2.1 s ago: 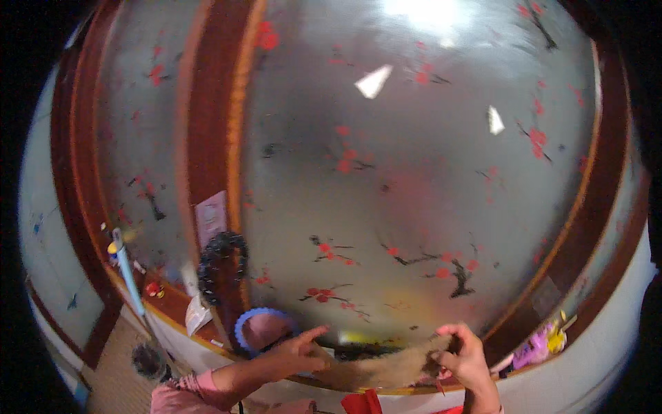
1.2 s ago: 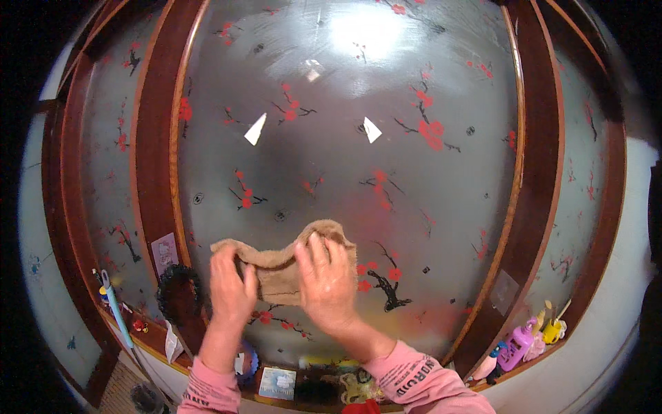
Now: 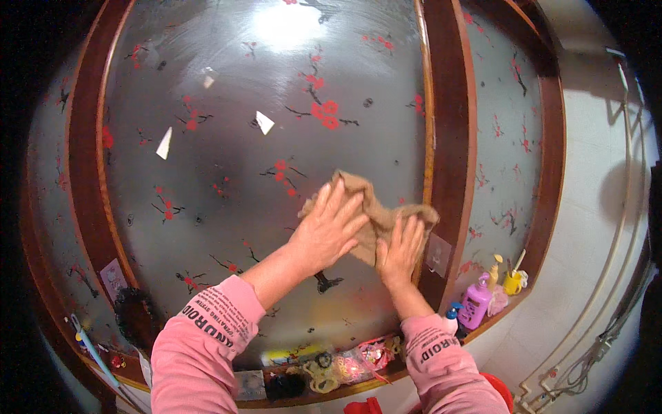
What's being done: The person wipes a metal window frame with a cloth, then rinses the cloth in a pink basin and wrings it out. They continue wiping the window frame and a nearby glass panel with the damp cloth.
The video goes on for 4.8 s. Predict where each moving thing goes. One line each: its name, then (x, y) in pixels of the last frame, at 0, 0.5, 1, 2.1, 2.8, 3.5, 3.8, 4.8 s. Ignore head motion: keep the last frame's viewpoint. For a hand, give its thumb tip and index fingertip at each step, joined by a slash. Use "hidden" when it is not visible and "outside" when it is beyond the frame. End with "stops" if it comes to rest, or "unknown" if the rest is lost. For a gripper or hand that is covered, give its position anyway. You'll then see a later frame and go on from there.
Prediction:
brown cloth: (374, 220) (416, 139) (418, 251) (332, 269) (183, 305) outside outside outside
left hand: (353, 240)/(361, 212) (401, 130)/(395, 110) (419, 280)/(416, 270) (300, 250)/(313, 228) (171, 324)/(171, 317) outside outside outside/(143, 412)
right hand: (377, 239)/(397, 212) (431, 116)/(432, 93) (432, 256)/(425, 241) (356, 236)/(356, 215) (199, 304)/(195, 282) outside outside outside/(150, 412)

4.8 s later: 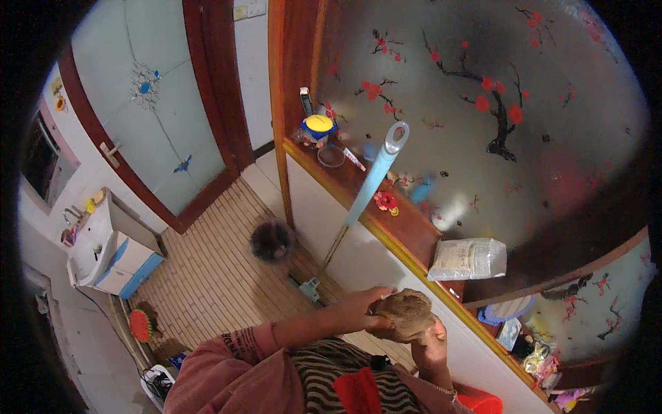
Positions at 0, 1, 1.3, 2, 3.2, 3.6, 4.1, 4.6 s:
brown cloth: (403, 315) (323, 155) (339, 126) outside (497, 23) (540, 56) (609, 121) (490, 82)
left hand: (390, 324)/(391, 293) (318, 182)/(331, 173) (354, 162)/(352, 143) outside (515, 76)/(526, 52) (527, 101)/(551, 85) (608, 175)/(625, 161) (478, 114)/(501, 107)
right hand: (426, 326)/(416, 308) (398, 267)/(399, 262) (412, 244)/(413, 238) (405, 239)/(412, 230) (400, 237)/(408, 231) (397, 233)/(406, 227) stops

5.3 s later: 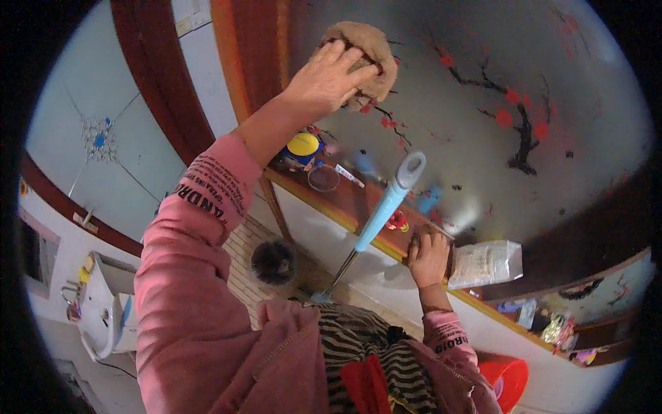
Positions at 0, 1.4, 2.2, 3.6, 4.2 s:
brown cloth: (359, 57) (243, 64) (218, 216) (256, 190) (266, 234)
blue container with yellow lid: (303, 148) (303, 148) (303, 148) (266, 218) (285, 208)
left hand: (356, 82)/(378, 62) (229, 74)/(242, 60) (206, 210)/(220, 206) (247, 178)/(256, 180) (253, 195)/(283, 203)
right hand: (415, 245)/(422, 233) (345, 261)/(345, 253) (318, 165)/(317, 169) (274, 235)/(281, 229) (290, 224)/(291, 226)

